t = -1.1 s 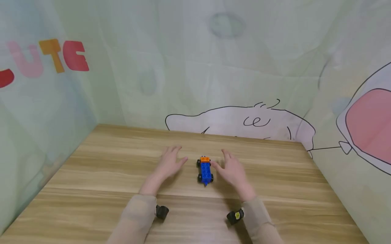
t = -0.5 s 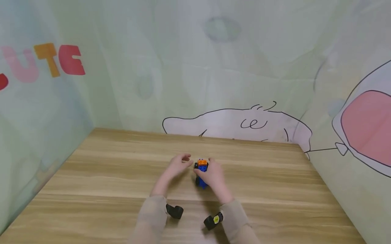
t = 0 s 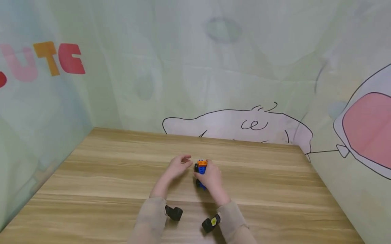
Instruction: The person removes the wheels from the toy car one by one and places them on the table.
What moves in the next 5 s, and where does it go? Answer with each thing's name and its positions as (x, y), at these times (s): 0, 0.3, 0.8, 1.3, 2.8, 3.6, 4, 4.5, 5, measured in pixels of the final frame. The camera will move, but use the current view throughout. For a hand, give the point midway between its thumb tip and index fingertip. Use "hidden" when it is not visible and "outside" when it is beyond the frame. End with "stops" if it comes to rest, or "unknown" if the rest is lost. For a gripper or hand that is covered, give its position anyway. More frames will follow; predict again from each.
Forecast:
blue and orange toy car: (202, 171) (204, 170) (210, 162) (211, 160) (207, 166) stops
black toy wheel: (196, 167) (196, 167) (202, 153) (206, 149) (203, 158) stops
black toy wheel: (198, 183) (200, 181) (205, 172) (206, 168) (204, 177) stops
left hand: (184, 158) (184, 157) (186, 152) (190, 149) (195, 159) stops
right hand: (194, 165) (195, 164) (202, 155) (204, 153) (198, 159) stops

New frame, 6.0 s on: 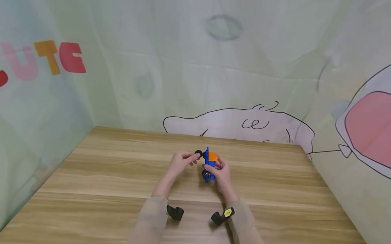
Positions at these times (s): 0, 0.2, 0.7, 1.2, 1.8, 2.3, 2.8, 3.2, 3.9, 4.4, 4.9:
blue and orange toy car: (211, 165) (212, 164) (213, 163) (214, 163) (214, 163) (214, 163) (217, 160) (219, 159) (216, 158) (212, 160) (211, 161)
black toy wheel: (199, 154) (197, 159) (197, 167) (198, 165) (196, 170) (195, 172) (196, 173) (196, 173) hidden hidden hidden
black toy wheel: (206, 175) (208, 174) (209, 173) (209, 173) (209, 173) (209, 173) (212, 170) (213, 168) (210, 169) (208, 171) (207, 172)
left hand: (193, 156) (190, 162) (189, 171) (190, 167) (189, 169) (188, 169) (192, 164) (200, 165) (202, 171) (200, 171) (199, 173)
right hand: (201, 158) (203, 158) (204, 157) (204, 157) (205, 157) (205, 156) (207, 155) (209, 153) (206, 153) (202, 155) (201, 156)

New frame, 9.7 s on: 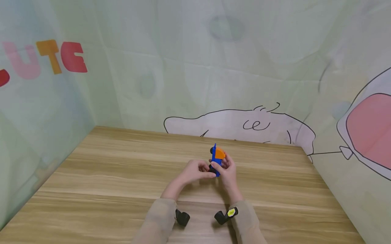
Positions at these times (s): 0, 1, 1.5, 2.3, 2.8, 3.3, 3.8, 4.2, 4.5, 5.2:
blue and orange toy car: (218, 161) (215, 161) (213, 162) (211, 163) (211, 165) (211, 165) (211, 165) (211, 165) (212, 163) (213, 161)
left hand: (205, 172) (205, 173) (203, 177) (199, 178) (200, 180) (201, 180) (200, 179) (200, 179) (201, 178) (202, 174)
right hand: (208, 155) (206, 156) (204, 157) (201, 158) (201, 159) (201, 159) (201, 159) (201, 159) (204, 157) (206, 155)

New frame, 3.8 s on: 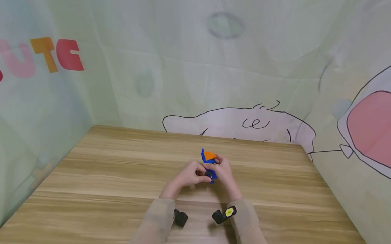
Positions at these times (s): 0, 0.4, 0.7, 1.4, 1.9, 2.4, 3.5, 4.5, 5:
left hand: (199, 178) (199, 179) (199, 177) (201, 173) (204, 171) (204, 171) (204, 176) (204, 174) (204, 159)
right hand: (200, 158) (200, 158) (203, 156) (205, 155) (204, 155) (204, 155) (205, 154) (206, 153) (209, 150)

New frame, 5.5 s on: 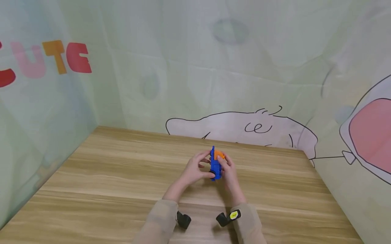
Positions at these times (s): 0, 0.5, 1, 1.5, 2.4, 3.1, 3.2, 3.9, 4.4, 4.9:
left hand: (207, 161) (206, 161) (206, 163) (205, 161) (204, 174) (204, 173) (203, 174) (203, 176) (200, 178) (202, 176)
right hand: (212, 153) (211, 154) (209, 155) (207, 156) (205, 158) stops

